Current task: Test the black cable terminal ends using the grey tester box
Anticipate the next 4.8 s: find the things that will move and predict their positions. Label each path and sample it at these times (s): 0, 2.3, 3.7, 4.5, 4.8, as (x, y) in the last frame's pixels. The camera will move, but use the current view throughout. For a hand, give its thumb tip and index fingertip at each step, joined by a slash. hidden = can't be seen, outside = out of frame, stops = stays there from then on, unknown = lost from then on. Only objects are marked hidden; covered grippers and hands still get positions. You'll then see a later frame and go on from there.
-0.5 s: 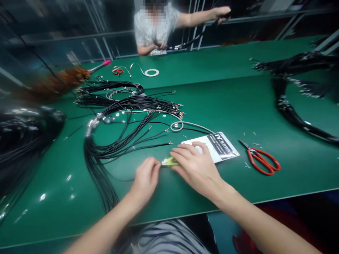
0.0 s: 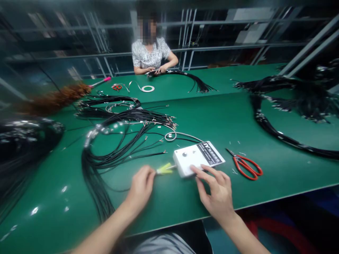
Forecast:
black cable with metal terminal: hidden (132, 198) (112, 180) stops
left hand: (153, 172)/(155, 178) (134, 165)/(132, 157) (153, 188)/(154, 194) (155, 185)/(156, 186) (152, 185)/(154, 187)
right hand: (198, 179)/(194, 172) (170, 195)/(168, 188) (163, 183)/(160, 188) (154, 185)/(156, 190) (157, 185)/(156, 190)

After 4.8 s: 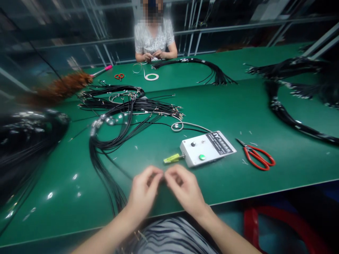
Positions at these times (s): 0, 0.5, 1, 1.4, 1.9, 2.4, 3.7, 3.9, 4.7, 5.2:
black cable with metal terminal: (121, 170) (121, 174) (122, 176) (123, 174) (124, 173) (124, 174) (125, 120) (121, 121) hidden hidden
black cable with metal terminal: hidden hidden hidden hidden hidden hidden hidden hidden (111, 180) (119, 168)
left hand: (161, 174)/(163, 176) (162, 176)/(165, 180) (159, 165)/(161, 169) (161, 162)/(163, 166) (161, 161)/(164, 165) (161, 162)/(164, 165) (133, 106)/(131, 101) (137, 113)/(138, 114) (147, 205)/(150, 206) (163, 177)/(165, 182)
right hand: (166, 174)/(165, 179) (167, 176)/(168, 179) (176, 158)/(174, 157) (177, 155)/(178, 160) (177, 156)/(177, 160) (208, 162)/(204, 158) unknown

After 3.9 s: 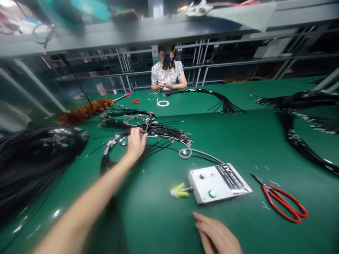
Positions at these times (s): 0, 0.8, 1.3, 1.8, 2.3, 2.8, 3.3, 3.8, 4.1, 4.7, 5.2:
black cable with metal terminal: hidden (115, 208) (125, 195) (125, 194) (125, 196) (125, 198) (126, 199) stops
left hand: (147, 139)/(148, 139) (147, 246)/(151, 249) (168, 213)/(170, 219) (167, 204)/(166, 212) (167, 209)/(170, 207) (167, 206)/(168, 211) (167, 207)/(169, 217) (165, 195)/(166, 203) (167, 192)/(168, 200) stops
right hand: (205, 232)/(196, 227) (183, 238)/(178, 229) (177, 210)/(177, 216) (170, 209)/(169, 213) (167, 206)/(166, 208) (168, 207)/(170, 216) (173, 211)/(172, 211) (181, 189)/(181, 191) (181, 187)/(184, 193) (181, 192)/(182, 191) (220, 216)/(217, 213)

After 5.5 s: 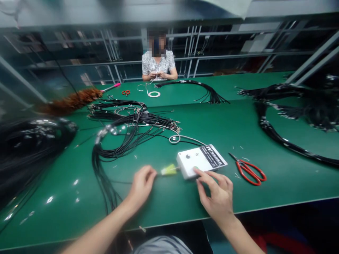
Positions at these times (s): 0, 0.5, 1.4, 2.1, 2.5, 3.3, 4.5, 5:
black cable with metal terminal: (119, 182) (108, 175) hidden hidden hidden hidden hidden hidden
black cable with metal terminal: hidden hidden (114, 175) (116, 174) (121, 174) (118, 177) stops
left hand: (156, 171)/(156, 177) (140, 173)/(139, 176) (127, 209)/(137, 208) (148, 192)/(153, 193) (158, 189)/(164, 193) (155, 187)/(159, 195) (151, 185)/(154, 191) (152, 186)/(155, 191)
right hand: (201, 178)/(197, 176) (187, 201)/(180, 197) (186, 197)/(180, 193) (166, 191)/(164, 195) (172, 184)/(168, 187) (162, 183)/(161, 183) (162, 197)/(155, 184) (158, 184)/(158, 183)

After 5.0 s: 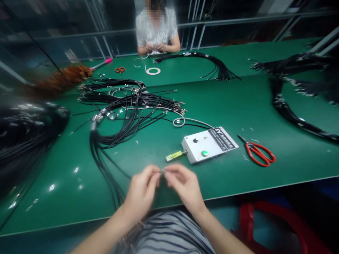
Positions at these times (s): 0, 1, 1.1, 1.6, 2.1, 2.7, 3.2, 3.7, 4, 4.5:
left hand: (158, 174)/(161, 178) (162, 175)/(165, 167) (166, 177)/(170, 169) (162, 172)/(164, 175) (163, 172)/(164, 176) (159, 161)/(160, 164) (160, 156)/(162, 159) stops
right hand: (165, 172)/(165, 171) (162, 171)/(161, 173) (163, 173)/(162, 176) (168, 172)/(168, 179) (166, 175)/(168, 178) (178, 156)/(174, 151) (178, 151)/(174, 151) (179, 151)/(174, 150) (178, 153)/(173, 149) (209, 168)/(206, 169)

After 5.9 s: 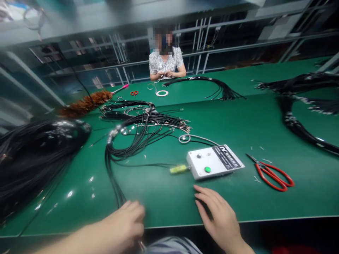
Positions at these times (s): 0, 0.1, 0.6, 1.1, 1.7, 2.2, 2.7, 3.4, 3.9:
black cable with metal terminal: (135, 165) (135, 165) (128, 142) hidden hidden hidden hidden hidden hidden
black cable with metal terminal: hidden hidden hidden (112, 180) (109, 184) (127, 179) (133, 180) (132, 183) (132, 185)
left hand: (134, 241)/(139, 242) (137, 225)/(143, 225) (132, 133)/(135, 133) (136, 215)/(141, 211) (120, 227)/(125, 222) (160, 195)/(165, 196) (175, 201)/(180, 202) (178, 193)/(181, 202) (177, 191)/(177, 200)

